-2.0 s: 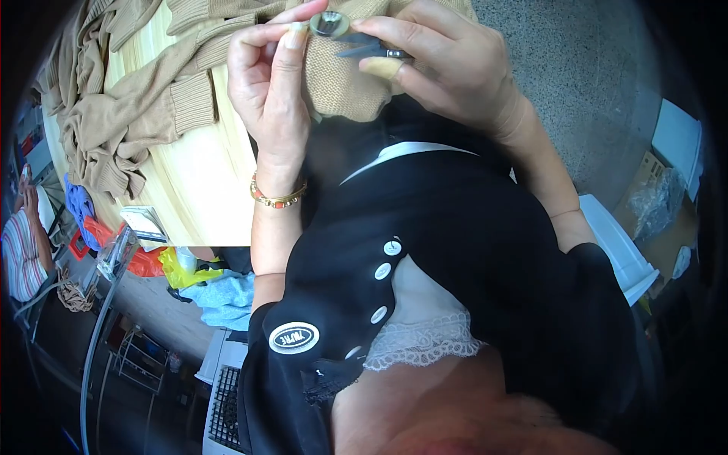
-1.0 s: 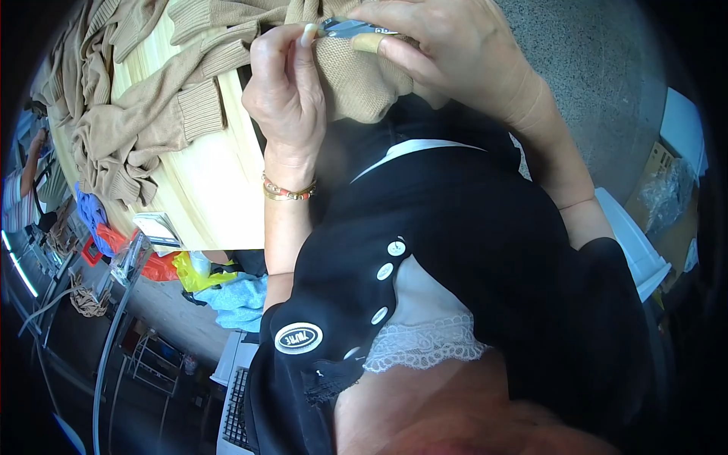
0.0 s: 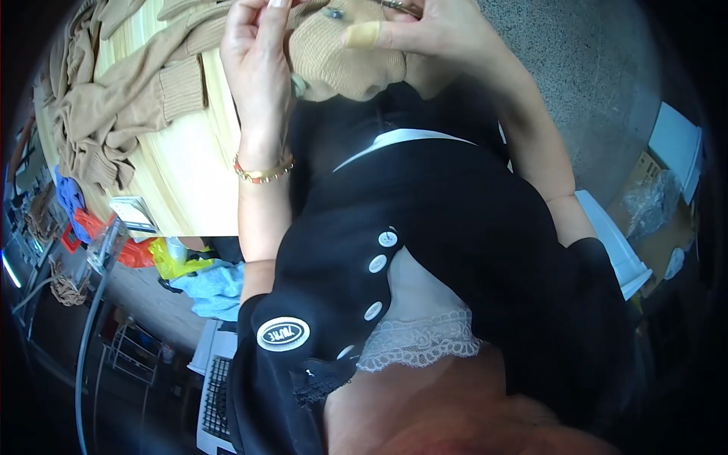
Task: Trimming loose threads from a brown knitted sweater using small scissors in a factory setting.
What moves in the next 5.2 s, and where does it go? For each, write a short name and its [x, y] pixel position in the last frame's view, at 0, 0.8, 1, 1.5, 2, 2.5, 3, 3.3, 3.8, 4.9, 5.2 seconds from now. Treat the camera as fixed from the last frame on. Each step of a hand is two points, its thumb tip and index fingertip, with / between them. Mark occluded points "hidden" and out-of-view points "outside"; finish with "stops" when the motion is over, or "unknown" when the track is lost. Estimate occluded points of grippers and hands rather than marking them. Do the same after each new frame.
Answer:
brown knitted sweater with buttons: [347, 59] [353, 47] [356, 46] [360, 44] [363, 44] [366, 52] [335, 60] [334, 61] [334, 57] [337, 57] [342, 52]
small metal thread scissors: [391, 5] hidden hidden hidden outside [351, 2] [369, 29] [351, 35] [350, 33] [355, 22] [360, 14]
left hand: [268, 1]/outside [273, 18]/outside [309, 41]/[302, 16] [311, 30]/[304, 22] [305, 36]/[288, 31] [314, 39]/[301, 30] [271, 23]/[266, 23] [272, 13]/[272, 13] [266, 7]/[271, 7] [262, 2]/[264, 1] [268, 2]/[269, 3]
right hand: [348, 28]/[348, 1] [355, 2]/outside outside outside [352, 7]/[330, 12] [347, 17]/[345, 32] [364, 42]/[344, 6] [349, 46]/[338, 15] [349, 39]/[342, 6] [352, 30]/[350, 2] [356, 24]/outside

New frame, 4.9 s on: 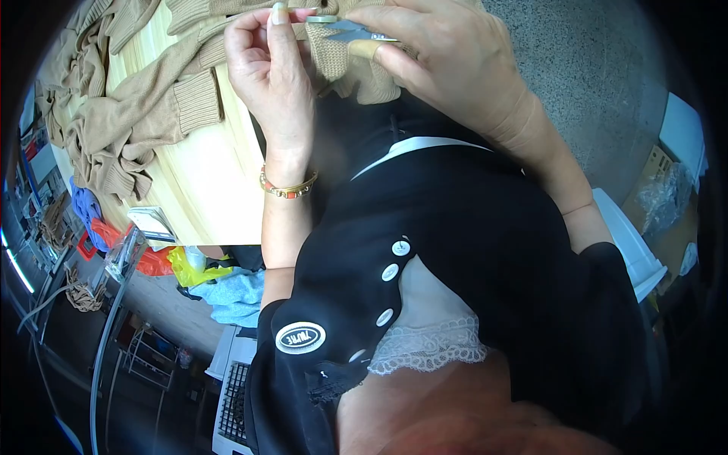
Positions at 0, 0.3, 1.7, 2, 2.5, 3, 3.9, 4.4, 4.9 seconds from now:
brown knitted sweater with buttons: [350, 68] [355, 63] [371, 61] [381, 57] [380, 52] [378, 50] [377, 51] [384, 43] [388, 40]
small metal thread scissors: [366, 34] [371, 26] [364, 20] hidden hidden hidden hidden outside outside
left hand: [272, 16]/[274, 13] [279, 16]/[279, 16] [280, 30]/[278, 21] [269, 24]/[282, 6] [335, 68]/[325, 44] [299, 64]/[297, 36] [349, 46]/[332, 38] [358, 43]/[340, 35] [351, 40]/[337, 21]
right hand: [364, 42]/[360, 14] [367, 36]/[358, 5] [348, 36]/[341, 15] [349, 18]/[341, 19] outside/[351, 9] outside/[358, 10] outside/[360, 13] [367, 2]/[360, 9] outside

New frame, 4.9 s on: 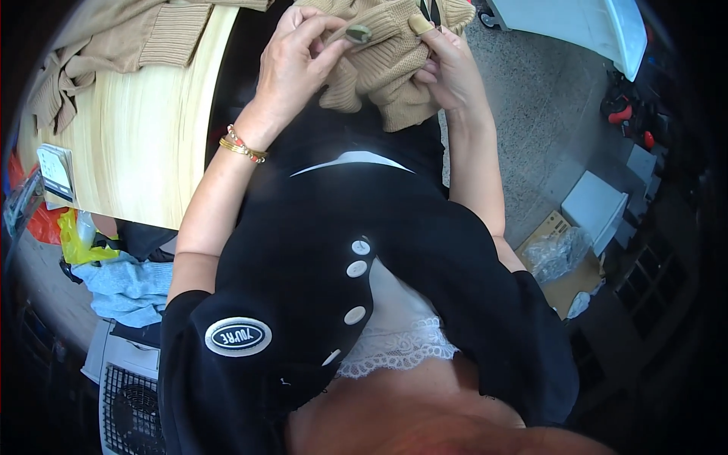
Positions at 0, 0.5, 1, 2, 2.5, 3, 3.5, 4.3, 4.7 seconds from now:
brown knitted sweater with buttons: [381, 59] [381, 60] [379, 59] [375, 80] [372, 76] [370, 80] [370, 78] [365, 71] [361, 70]
small metal thread scissors: [432, 16] [429, 14] [426, 14] [389, 31] [394, 38] [387, 44] [388, 29] [385, 34] [386, 37]
left hand: [348, 44]/[347, 22] [340, 50]/[324, 22] [336, 50]/[323, 32] [328, 52]/[326, 29] [333, 45]/[331, 29] [333, 44]/[334, 34] [335, 29]/[332, 23] [321, 14]/[325, 15] [320, 16]/[323, 15]
right hand: [415, 22]/[411, 29] [415, 18]/[413, 27] [414, 20]/[411, 30] [363, 48]/[350, 15] [372, 39]/[364, 18] [367, 43]/[363, 24] [369, 41]/[364, 12] [381, 41]/[385, 21] [384, 43]/[382, 21]

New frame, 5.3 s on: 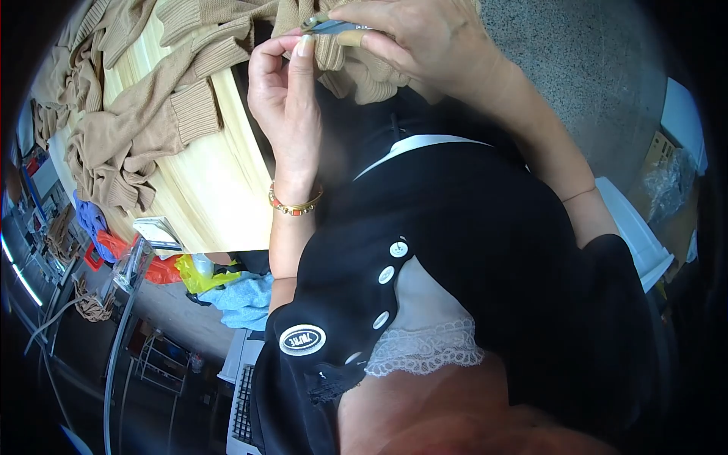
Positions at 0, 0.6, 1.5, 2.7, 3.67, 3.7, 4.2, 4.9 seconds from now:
brown knitted sweater with buttons: [357, 66] [357, 68] [405, 21] [396, 45] [393, 42] [397, 42] [424, 35] [412, 44]
small metal thread scissors: [350, 26] [356, 26] outside [437, 13] outside outside outside [464, 17]
left hand: [302, 43]/[300, 37] [284, 48]/[289, 39] [350, 8]/outside [352, 15]/[369, 3] [356, 14]/[370, 5] [361, 14]/[373, 5] [366, 23]/[368, 7] [363, 17]/[377, 2]
right hand: [349, 33]/[341, 14] [354, 36]/[338, 14] outside [421, 32]/outside [419, 1]/outside [419, 2]/outside outside [447, 24]/outside

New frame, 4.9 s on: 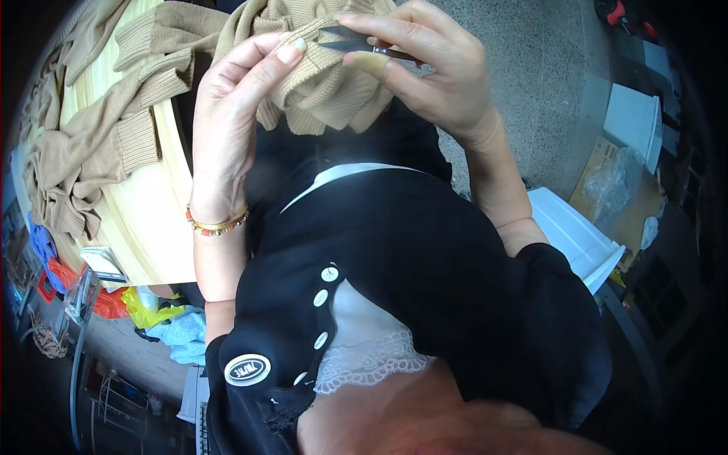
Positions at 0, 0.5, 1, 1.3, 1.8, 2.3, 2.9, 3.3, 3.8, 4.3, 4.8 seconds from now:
brown knitted sweater with buttons: [326, 75] [323, 75] [320, 77] [320, 76] [321, 77] [326, 72] [341, 66] [323, 77] [324, 80] [328, 80] [333, 72]
small metal thread scissors: [373, 45] [369, 43] [366, 45] [366, 44] [367, 44] [402, 32] [490, 10] [380, 53] [369, 53] [377, 43] [433, 18]
left hand: [284, 52]/[301, 35] [288, 52]/[299, 34] [288, 53]/[301, 37] [284, 53]/[300, 39] [293, 52]/[305, 36] [299, 37]/[319, 35] [282, 57]/[304, 40] [276, 51]/[297, 39] [293, 50]/[308, 43] [300, 51]/[311, 37] [317, 52]/[316, 19]
right hand: [358, 54]/[348, 7] [362, 50]/[351, 8] [359, 51]/[341, 14] [359, 51]/[340, 14] [360, 49]/[342, 17] [362, 61]/[361, 40] [445, 10]/outside [366, 67]/[352, 19] [361, 66]/[349, 24] [364, 58]/[352, 23] [379, 45]/[382, 26]

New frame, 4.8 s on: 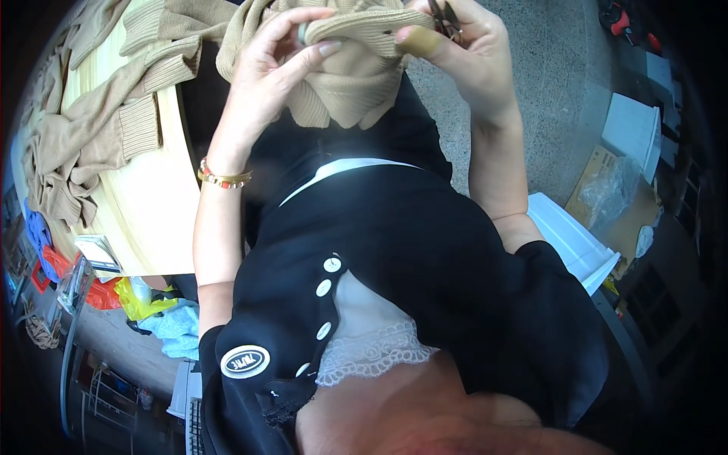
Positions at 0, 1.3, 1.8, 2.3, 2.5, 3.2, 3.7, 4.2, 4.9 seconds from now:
brown knitted sweater with buttons: [341, 66] [300, 83] [304, 86] [300, 86] [300, 84] [324, 71] stops
small metal thread scissors: [444, 18] [339, 53] [341, 56] [337, 59] [367, 53] [422, 10] [366, 46] [364, 45] [389, 16]
left hand: [325, 45]/[325, 14] [251, 58]/[272, 43] [251, 60]/[273, 46] [251, 62]/[274, 46] [257, 58]/[281, 45] [272, 62]/[289, 48] [275, 59]/[292, 44] [276, 58]/[295, 42] [278, 47]/[296, 36]
right hand: [390, 41]/[393, 22] [338, 68]/[315, 20] [333, 65]/[311, 31] [338, 68]/[311, 34] [334, 75]/[316, 38] [390, 17]/outside [354, 58]/[333, 13] [351, 59]/[332, 17] [345, 33]/[350, 16]

